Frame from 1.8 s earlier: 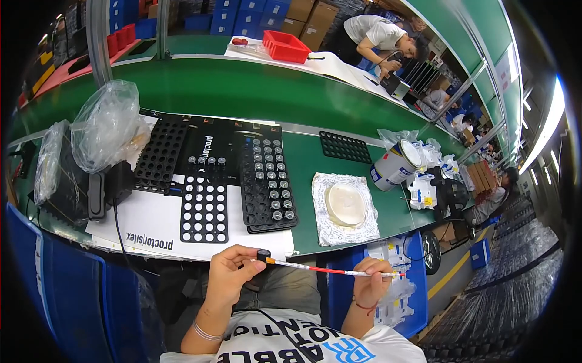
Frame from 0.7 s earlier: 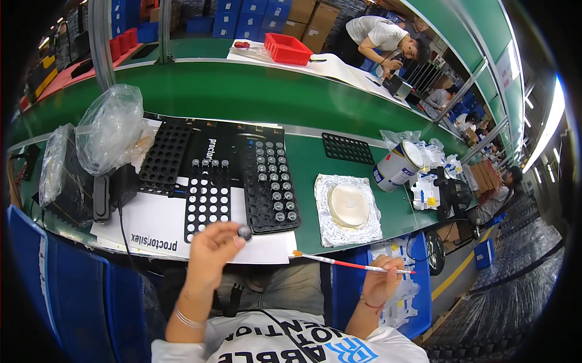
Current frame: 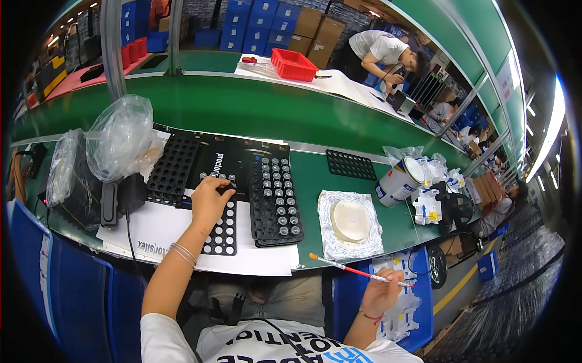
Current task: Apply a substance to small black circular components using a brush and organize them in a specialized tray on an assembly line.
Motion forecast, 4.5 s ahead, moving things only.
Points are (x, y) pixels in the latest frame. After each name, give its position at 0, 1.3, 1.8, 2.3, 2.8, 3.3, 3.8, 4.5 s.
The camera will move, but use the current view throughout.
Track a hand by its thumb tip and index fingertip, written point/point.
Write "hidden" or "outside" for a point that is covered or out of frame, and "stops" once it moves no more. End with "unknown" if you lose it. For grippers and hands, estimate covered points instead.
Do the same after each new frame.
red and white paintbrush: (360, 272) (357, 270) (359, 271) (360, 271) (360, 270) (360, 270) (378, 265) (381, 257)
small black circular component: (267, 191) (267, 191) (267, 191) (267, 191) (267, 191) (267, 191) (267, 191) (261, 218)
left hand: (231, 191)/(227, 184) (233, 189)/(224, 185) (229, 189)/(222, 185) (225, 191)/(221, 185) (225, 192)/(222, 186) (225, 192)/(222, 187) (259, 200)/(251, 191) (261, 224)/(255, 214)
right hand: (397, 277)/(391, 279) (395, 276)/(389, 277) (396, 275)/(389, 277) (396, 276)/(390, 277) (395, 276)/(389, 277) (396, 275)/(389, 276) (399, 270)/(394, 270) (390, 263)/(387, 263)

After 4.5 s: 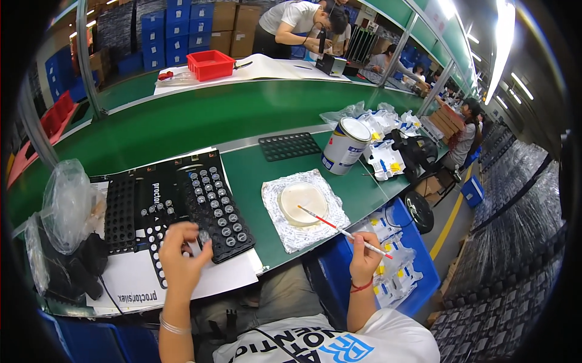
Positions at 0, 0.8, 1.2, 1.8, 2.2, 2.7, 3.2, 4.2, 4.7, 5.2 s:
red and white paintbrush: (346, 232) (345, 232) (312, 262) (300, 274) (297, 274) (297, 276) (299, 272) (301, 269) (309, 260) (311, 258)
small black circular component: (204, 238) (219, 270) (224, 273) (217, 278) (218, 279) (216, 283) (214, 284) (213, 282) (149, 217) (157, 217)
left hand: (206, 243)/(196, 236) (226, 278)/(213, 270) (228, 281)/(221, 270) (219, 285)/(213, 276) (220, 285)/(215, 276) (218, 289)/(213, 280) (215, 289)/(213, 281) (216, 287)/(214, 276) (153, 220)/(151, 213) (163, 220)/(157, 215)
right hand: (358, 236)/(355, 236) (367, 235)/(360, 237) (359, 252)/(348, 255) (348, 267)/(335, 267) (342, 267)/(333, 268) (345, 269)/(334, 269) (344, 267)/(334, 268) (343, 262)/(336, 265) (354, 255)/(344, 258) (355, 255)/(346, 257)

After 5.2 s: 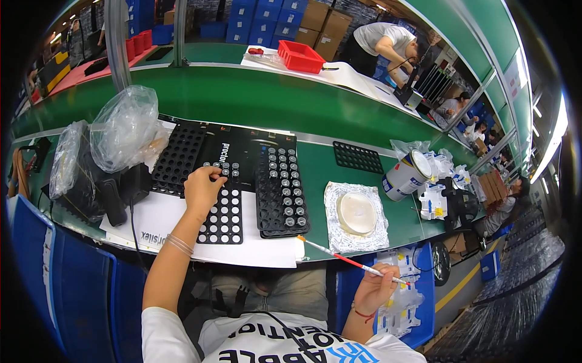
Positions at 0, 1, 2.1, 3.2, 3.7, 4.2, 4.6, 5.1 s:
red and white paintbrush: (354, 262) (371, 259) (389, 246) (356, 272) (350, 274) stops
small black circular component: (273, 166) (273, 166) (274, 257) (277, 257) stops
left hand: (223, 180)/(218, 173) (271, 181)/(263, 174) (271, 266)/(268, 252) (273, 264)/(274, 253) stops
right hand: (393, 271)/(384, 272) (403, 271)/(395, 272) (414, 259)/(407, 259) (395, 273)/(385, 274) stops

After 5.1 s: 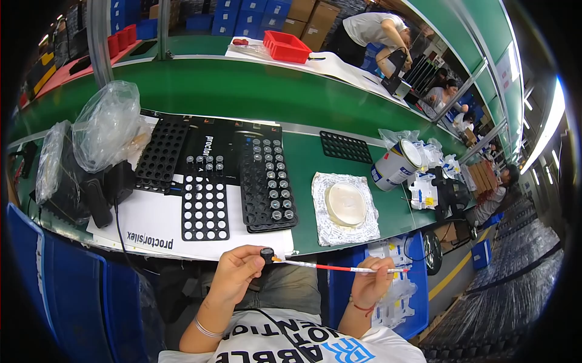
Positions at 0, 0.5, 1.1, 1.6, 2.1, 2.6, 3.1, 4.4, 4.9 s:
red and white paintbrush: (341, 268) (342, 266) (343, 270) (343, 271) (377, 242) (385, 246) (381, 246) (349, 268) (349, 271)
left hand: (261, 258)/(264, 248) (260, 255)/(269, 249) (259, 258)/(267, 251) (261, 257)/(271, 252) (262, 260)/(265, 250) (259, 262)/(263, 256) (260, 260)/(266, 255) (265, 262)/(275, 257) (265, 261)/(276, 257)
right hand: (387, 266)/(377, 269) (387, 266)/(376, 269) (386, 273)/(376, 274) (387, 273)/(377, 273) (399, 255)/(392, 255) (396, 252)/(391, 252) (394, 250)/(388, 252) (393, 265)/(382, 268) (394, 270)/(383, 272)

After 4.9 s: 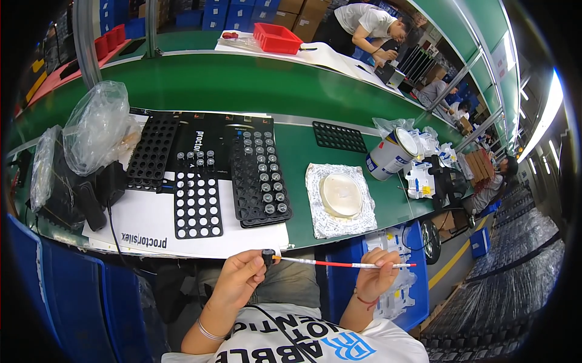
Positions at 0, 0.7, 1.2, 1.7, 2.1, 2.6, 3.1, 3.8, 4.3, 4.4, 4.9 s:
red and white paintbrush: (346, 264) (361, 252) (358, 249) (359, 247) (358, 247) (359, 248) (358, 248) (358, 248) (361, 248) (361, 248) (370, 249)
small black circular component: (268, 257) (202, 179) (188, 169) (187, 172) (189, 165) stops
left hand: (259, 257)/(270, 252) (201, 187)/(203, 179) (191, 173)/(185, 166) (188, 177)/(182, 172) (189, 170)/(182, 167) (186, 171)/(182, 168) (183, 169)/(181, 168) (186, 173)/(184, 172) (205, 170)/(201, 169) (225, 165)/(219, 159) (245, 158)/(237, 152)
right hand: (392, 262)/(381, 264) (406, 255)/(394, 259) (401, 250)/(390, 255) (402, 250)/(392, 255) (401, 249)/(390, 254) (401, 251)/(390, 254) (400, 250)/(390, 255) (399, 250)/(390, 254) (400, 252)/(391, 255) (399, 252)/(390, 256) (406, 255)/(398, 258)

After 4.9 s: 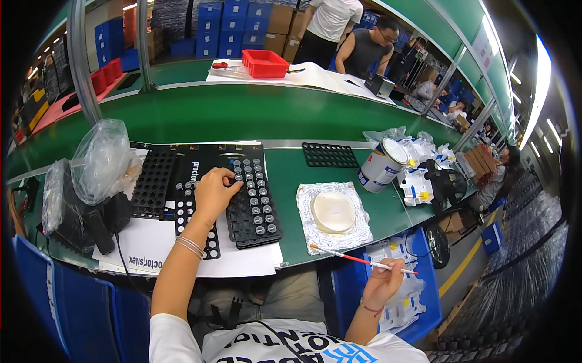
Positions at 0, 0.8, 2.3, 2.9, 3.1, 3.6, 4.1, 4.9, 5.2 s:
red and white paintbrush: (364, 260) (377, 249) (328, 280) (338, 275) (374, 258) (365, 243) (368, 244) (371, 244) (373, 246)
small black circular component: (237, 179) (232, 276) (257, 280) (261, 281) (253, 279) (253, 283) (254, 280) stops
left hand: (238, 184)/(231, 179) (236, 281)/(224, 273) (256, 288)/(256, 278) (257, 289)/(261, 279) (256, 289)/(250, 279) (257, 292)/(246, 281) (255, 289)/(248, 279) stops
right hand: (400, 263)/(393, 267) (386, 253)/(382, 253) (376, 269)/(366, 274) (384, 267)/(374, 271) (400, 260)/(390, 262) (376, 248)/(371, 249) (381, 246)/(376, 249) stops

